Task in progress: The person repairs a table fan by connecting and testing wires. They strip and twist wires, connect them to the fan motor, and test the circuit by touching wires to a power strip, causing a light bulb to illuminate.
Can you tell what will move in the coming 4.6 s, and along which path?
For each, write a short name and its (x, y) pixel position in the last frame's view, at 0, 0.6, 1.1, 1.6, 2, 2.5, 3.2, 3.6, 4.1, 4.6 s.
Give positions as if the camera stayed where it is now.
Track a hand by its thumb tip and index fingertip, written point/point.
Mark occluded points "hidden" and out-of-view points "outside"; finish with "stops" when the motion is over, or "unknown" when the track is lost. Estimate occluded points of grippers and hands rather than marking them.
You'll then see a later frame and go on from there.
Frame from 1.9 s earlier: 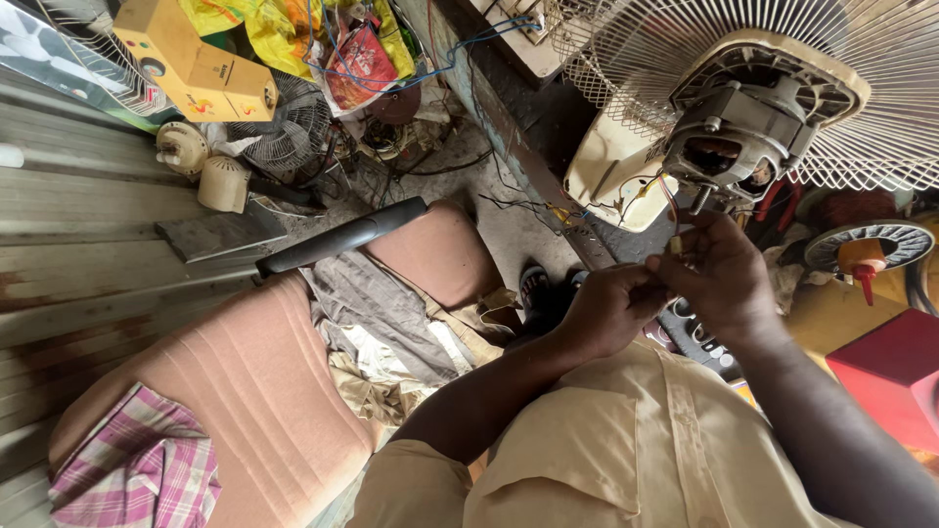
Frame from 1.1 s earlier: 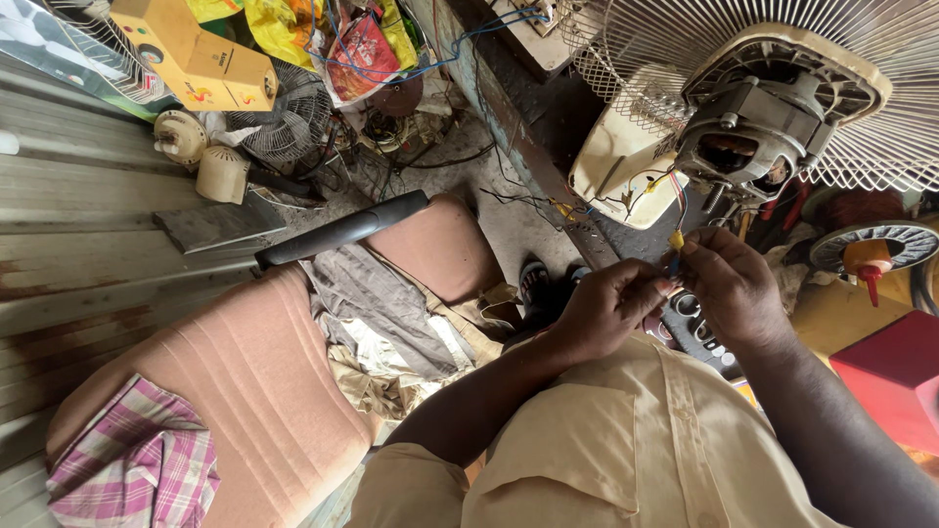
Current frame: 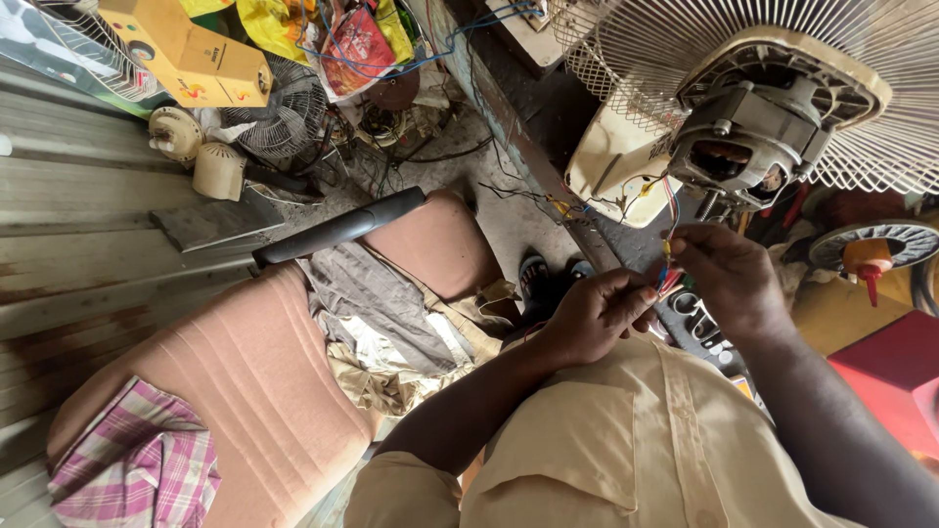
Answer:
red wire with blue tape: (663, 274) (646, 277) (650, 272) (645, 278) (636, 264) (632, 274) (640, 283) (652, 285) hidden hidden
small piece of yellow tape: (666, 246) (666, 247) (657, 250) (654, 249) (652, 248) (632, 244) (640, 261) stops
red, white and blue motor wires: (672, 202) (668, 204) (672, 200) (672, 202) (668, 200) (658, 202) (649, 213) stops
left hand: (652, 297)/(654, 302) (641, 288)/(637, 288) (637, 293)/(638, 303) (641, 288)/(635, 287) (623, 277)/(616, 278) (616, 293)/(609, 295) (626, 298)/(633, 317) (648, 301)/(645, 308) (635, 289)/(623, 254) (640, 267)/(634, 270)
right hand: (678, 248)/(670, 237) (662, 256)/(653, 231) (672, 252)/(665, 240) (655, 253)/(648, 219) (671, 253)/(658, 242) (656, 269)/(644, 238) (657, 272)/(647, 264) (672, 264)/(664, 239) (663, 274)/(657, 252) (660, 263)/(669, 254)

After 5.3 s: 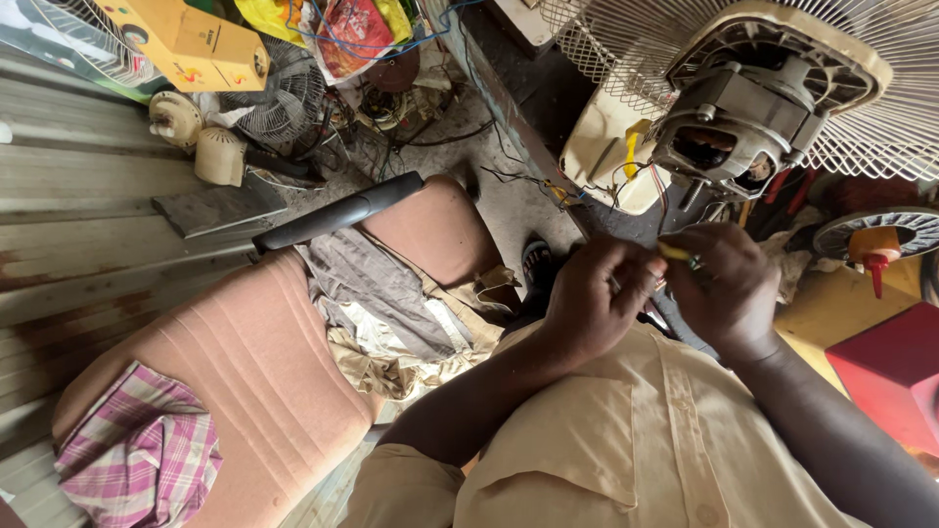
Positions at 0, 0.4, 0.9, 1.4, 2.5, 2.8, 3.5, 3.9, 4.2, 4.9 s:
red wire with blue tape: hidden (659, 261) (650, 254) (641, 248) (644, 244) (632, 243) hidden hidden hidden hidden
small piece of yellow tape: (673, 252) (684, 238) (676, 220) (669, 211) (666, 221) (653, 229) (653, 235) (654, 237) (654, 246) (650, 251)
left hand: (661, 266)/(652, 261) (653, 266)/(652, 260) (642, 258)/(640, 263) (634, 253)/(634, 257) (637, 255)/(631, 256) (622, 250)/(627, 257) (626, 242)/(637, 222) (638, 239)/(635, 233) (637, 252)/(643, 232) (637, 260)/(630, 249)
right hand: (671, 251)/(671, 239) (689, 243)/(676, 238) (678, 222)/(670, 222) (668, 214)/(656, 214) (669, 228)/(673, 211) (678, 234)/(668, 215) (674, 243)/(653, 231) (672, 247)/(654, 235) (676, 256)/(655, 245) (665, 263)/(644, 254)

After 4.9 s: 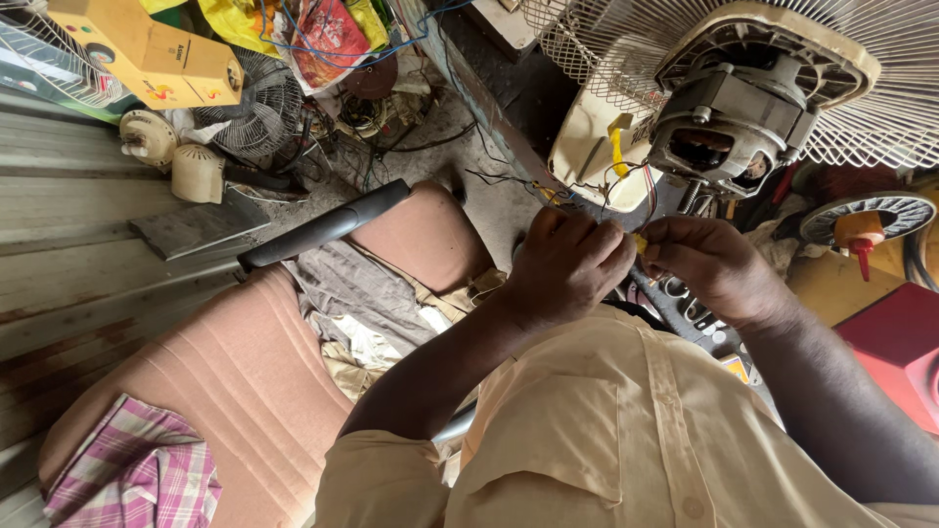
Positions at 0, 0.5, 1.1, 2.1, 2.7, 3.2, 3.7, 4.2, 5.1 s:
red wire with blue tape: hidden hidden hidden (513, 281) (496, 273) (495, 276) (497, 278) (500, 285) (539, 302)
small piece of yellow tape: (640, 242) (634, 247) (633, 234) (654, 195) stops
red, white and blue motor wires: (651, 191) (643, 191) (641, 188) (640, 186) (641, 187) (635, 181) (635, 181) (636, 184) (636, 175)
left hand: (627, 252)/(619, 242) (618, 248)/(609, 246) (610, 230)/(617, 232) (618, 244)/(617, 235) (626, 245)/(625, 233) (623, 248)/(625, 228) (625, 251)/(627, 236) (623, 255)/(623, 240) (633, 218)/(630, 203)
right hand: (655, 253)/(635, 245) (650, 256)/(634, 240) (656, 245)/(641, 223) (644, 245)/(645, 219) (642, 246)/(648, 236) (645, 239)/(640, 230) (641, 242)/(641, 233) (641, 256)/(640, 232) (658, 203)/(641, 211)

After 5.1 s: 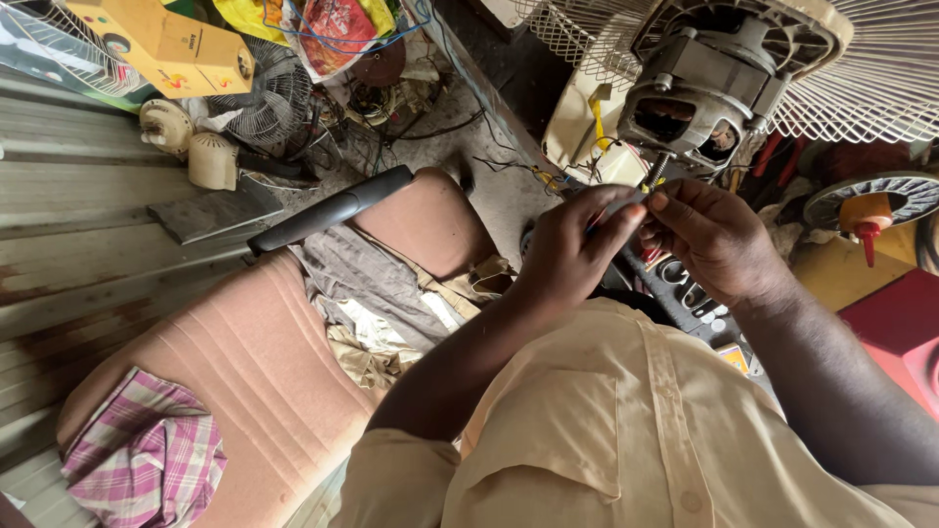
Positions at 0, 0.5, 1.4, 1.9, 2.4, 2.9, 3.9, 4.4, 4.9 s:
red wire with blue tape: (536, 294) (557, 304) (575, 312) (599, 305) (588, 334) (537, 321) (472, 305) (422, 285) (617, 360)
red, white and blue motor wires: (643, 167) (648, 172) (638, 180) (640, 170) hidden hidden (557, 237) stops
left hand: (632, 211)/(631, 196) (646, 191)/(647, 198) (633, 198)/(648, 205) (644, 185)/(656, 195) (644, 226)/(632, 192) (632, 339)/(649, 323) (499, 303)/(520, 307) (378, 218)/(439, 214) (445, 252)/(466, 246)
right hand: (663, 197)/(645, 205) (656, 225)/(677, 203) (663, 203)/(640, 212) (657, 217)/(667, 206) (704, 216)/(689, 199) (686, 331)/(688, 292) (475, 318)/(503, 297) (447, 347)/(449, 334) (561, 383)/(568, 378)

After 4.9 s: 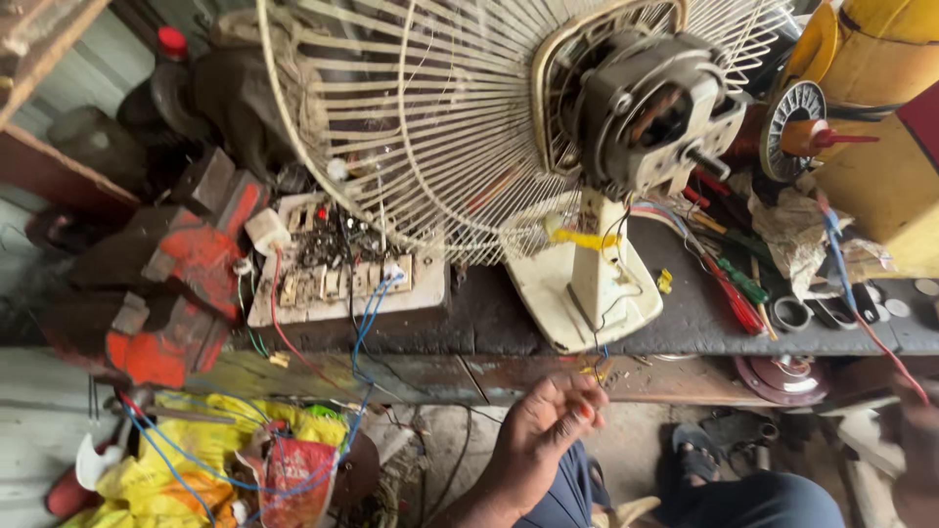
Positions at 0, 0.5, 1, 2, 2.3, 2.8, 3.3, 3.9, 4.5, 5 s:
red wire with blue tape: (857, 315) (789, 305) (711, 294) stops
strip of yellow tape: (584, 239) (584, 239) (584, 239) (609, 272) (617, 283) (640, 332) hidden hidden hidden hidden
yellow and black motor wires: (619, 252) (612, 269) (613, 275) (605, 247) (609, 256) (602, 288) (611, 277) (612, 279) (592, 275) (593, 287)
thin black test wire: hidden hidden hidden (601, 388) (601, 388) (601, 388) (601, 388) (601, 388) (616, 383) (622, 382)
left hand: (586, 410)/(593, 385) (604, 292)/(608, 284) (623, 303)/(631, 298) (630, 255)/(611, 235) (621, 267)/(632, 266) (602, 255)/(608, 263) (610, 272)/(613, 259) (611, 277)/(608, 252) (617, 317)/(624, 309) (608, 328)/(629, 334)
right hand: (875, 408)/(866, 396) (678, 273)/(675, 237) (643, 332)/(664, 323) (636, 291)/(623, 262) (626, 307)/(617, 271) (654, 353)/(654, 328) (761, 485)/(750, 447) (711, 439)/(727, 403) (619, 384)/(630, 357) (618, 401)/(622, 372)

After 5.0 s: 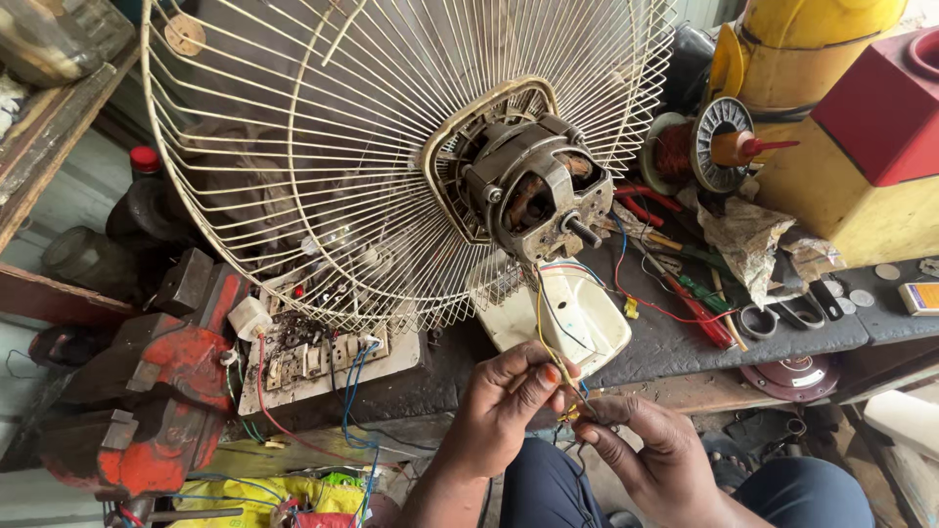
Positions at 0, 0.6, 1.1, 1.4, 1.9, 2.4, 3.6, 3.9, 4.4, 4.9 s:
yellow and black motor wires: (546, 330) (554, 320) (562, 326) (557, 323) (539, 336) (529, 383) (507, 390) (505, 369) (508, 384) (507, 382)
thin black test wire: (584, 418) (599, 433) (600, 434) (582, 423) (549, 423) hidden (493, 444) (510, 436) stops
left hand: (552, 373)/(575, 374) (564, 374)/(576, 368) (572, 368)/(587, 367) (567, 378)/(573, 367) (543, 383)/(552, 374) (531, 397)/(527, 400) (517, 394)/(524, 392) (511, 390)/(500, 383) (509, 385)/(525, 380) (511, 395)/(499, 395)
right hand: (585, 437)/(583, 408) (612, 432)/(597, 406) (608, 433)/(594, 405) (600, 420)/(597, 398) (605, 408)/(571, 381) (573, 413)/(542, 388) (536, 422)/(495, 396) (519, 382)/(506, 354) (546, 419)/(490, 394) (532, 396)/(506, 374)

